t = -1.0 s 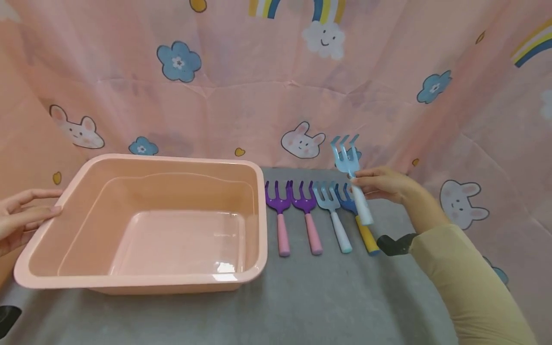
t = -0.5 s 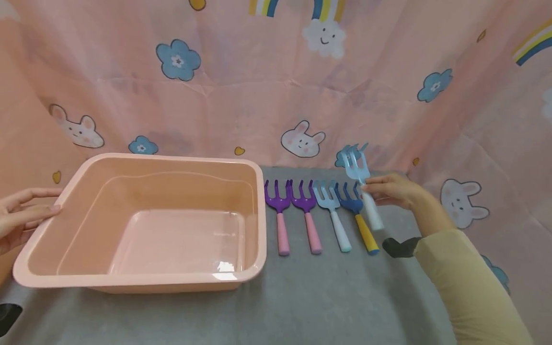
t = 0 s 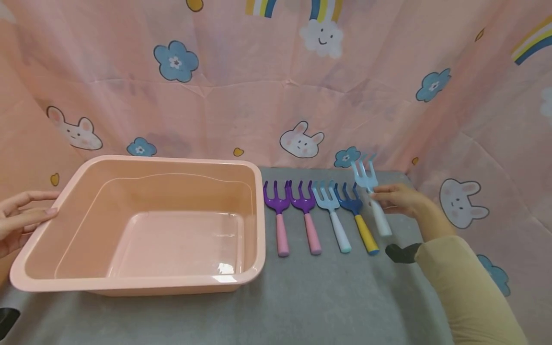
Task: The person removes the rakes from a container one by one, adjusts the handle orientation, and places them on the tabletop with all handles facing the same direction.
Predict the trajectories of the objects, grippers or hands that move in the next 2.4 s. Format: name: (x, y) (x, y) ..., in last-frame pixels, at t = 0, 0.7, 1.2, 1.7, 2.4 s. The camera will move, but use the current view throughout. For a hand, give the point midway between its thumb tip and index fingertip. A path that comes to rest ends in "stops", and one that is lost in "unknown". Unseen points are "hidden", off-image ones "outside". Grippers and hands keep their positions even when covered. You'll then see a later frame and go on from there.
light blue toy rake with pale handle: (372, 196) (376, 206) (377, 213) stops
right hand: (377, 191) (382, 203) (384, 210) stops

